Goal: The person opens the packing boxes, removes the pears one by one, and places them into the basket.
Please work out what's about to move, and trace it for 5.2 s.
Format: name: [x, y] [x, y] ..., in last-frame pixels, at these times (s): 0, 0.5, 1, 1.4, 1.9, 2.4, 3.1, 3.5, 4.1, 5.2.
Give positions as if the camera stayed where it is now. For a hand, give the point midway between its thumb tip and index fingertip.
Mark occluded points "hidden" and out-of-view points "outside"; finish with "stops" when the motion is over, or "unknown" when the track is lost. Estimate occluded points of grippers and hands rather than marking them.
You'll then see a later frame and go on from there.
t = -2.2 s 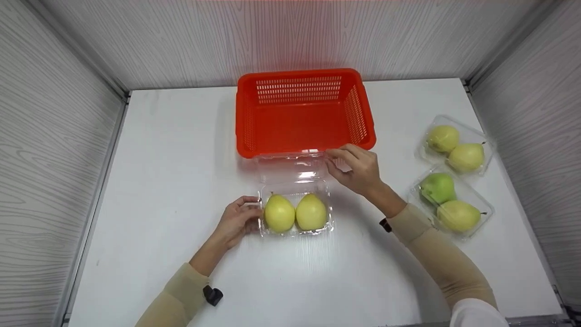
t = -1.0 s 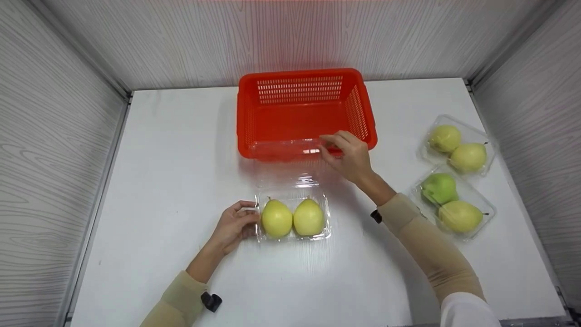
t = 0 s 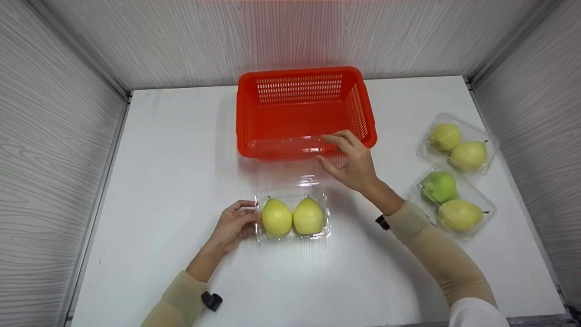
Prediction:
yellow pear: [277, 218] [277, 218] [277, 218] [277, 218] [276, 218] [276, 219] [276, 220] [276, 219] [277, 214] [284, 166]
right hand: [316, 143] [300, 164] [281, 186] [271, 198] [269, 205] [267, 212] [266, 215] [266, 214] [268, 208] [276, 160]

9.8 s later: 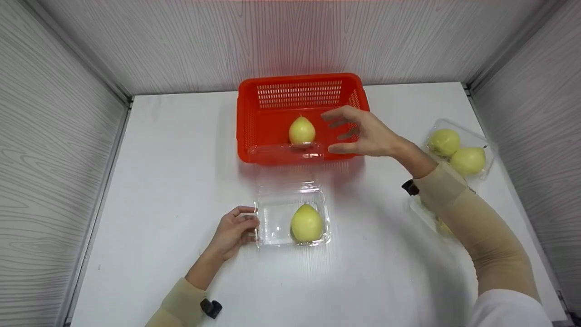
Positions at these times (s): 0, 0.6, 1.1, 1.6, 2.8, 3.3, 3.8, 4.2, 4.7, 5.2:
yellow pear: [307, 223] [307, 223] [307, 223] [307, 223] [296, 226] [295, 226] [296, 224] [297, 220] [302, 213] [310, 203]
right hand: [322, 129] [317, 165] [311, 193] [304, 207] [292, 223] [288, 223] [290, 222] [292, 217] [296, 211] [304, 201]

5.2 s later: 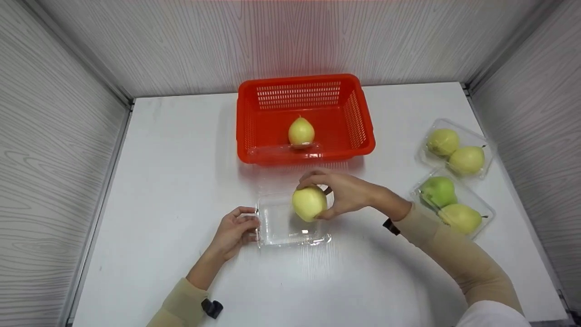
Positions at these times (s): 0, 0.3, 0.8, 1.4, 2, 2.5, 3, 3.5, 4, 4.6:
yellow pear: [310, 203] [313, 195] [323, 174] [331, 142] [334, 118] [332, 117] [327, 123] [325, 126] stops
right hand: [303, 201] [307, 193] [317, 171] [325, 138] [328, 113] [325, 110] [320, 117] [318, 121] stops

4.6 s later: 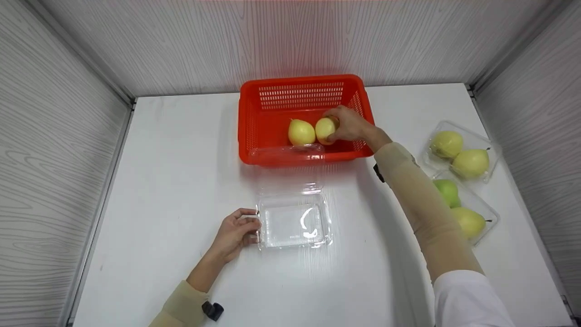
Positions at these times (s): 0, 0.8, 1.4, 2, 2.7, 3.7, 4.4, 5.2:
right hand: [319, 126] [320, 126] [323, 120] [332, 124] [334, 151] [322, 172] [318, 177] [309, 180]

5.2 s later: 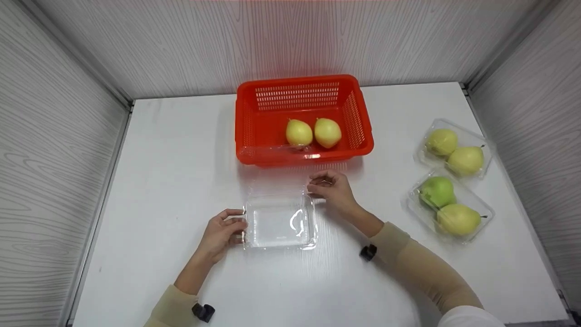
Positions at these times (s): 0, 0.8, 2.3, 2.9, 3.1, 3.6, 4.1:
clear plastic clamshell box: [278, 200] [250, 201] [209, 203] [201, 201] stops
left hand: [243, 214] [215, 214] [175, 215] [166, 215] stops
right hand: [306, 179] [280, 184] [240, 186] [231, 182] [231, 181] [234, 182] [241, 183]

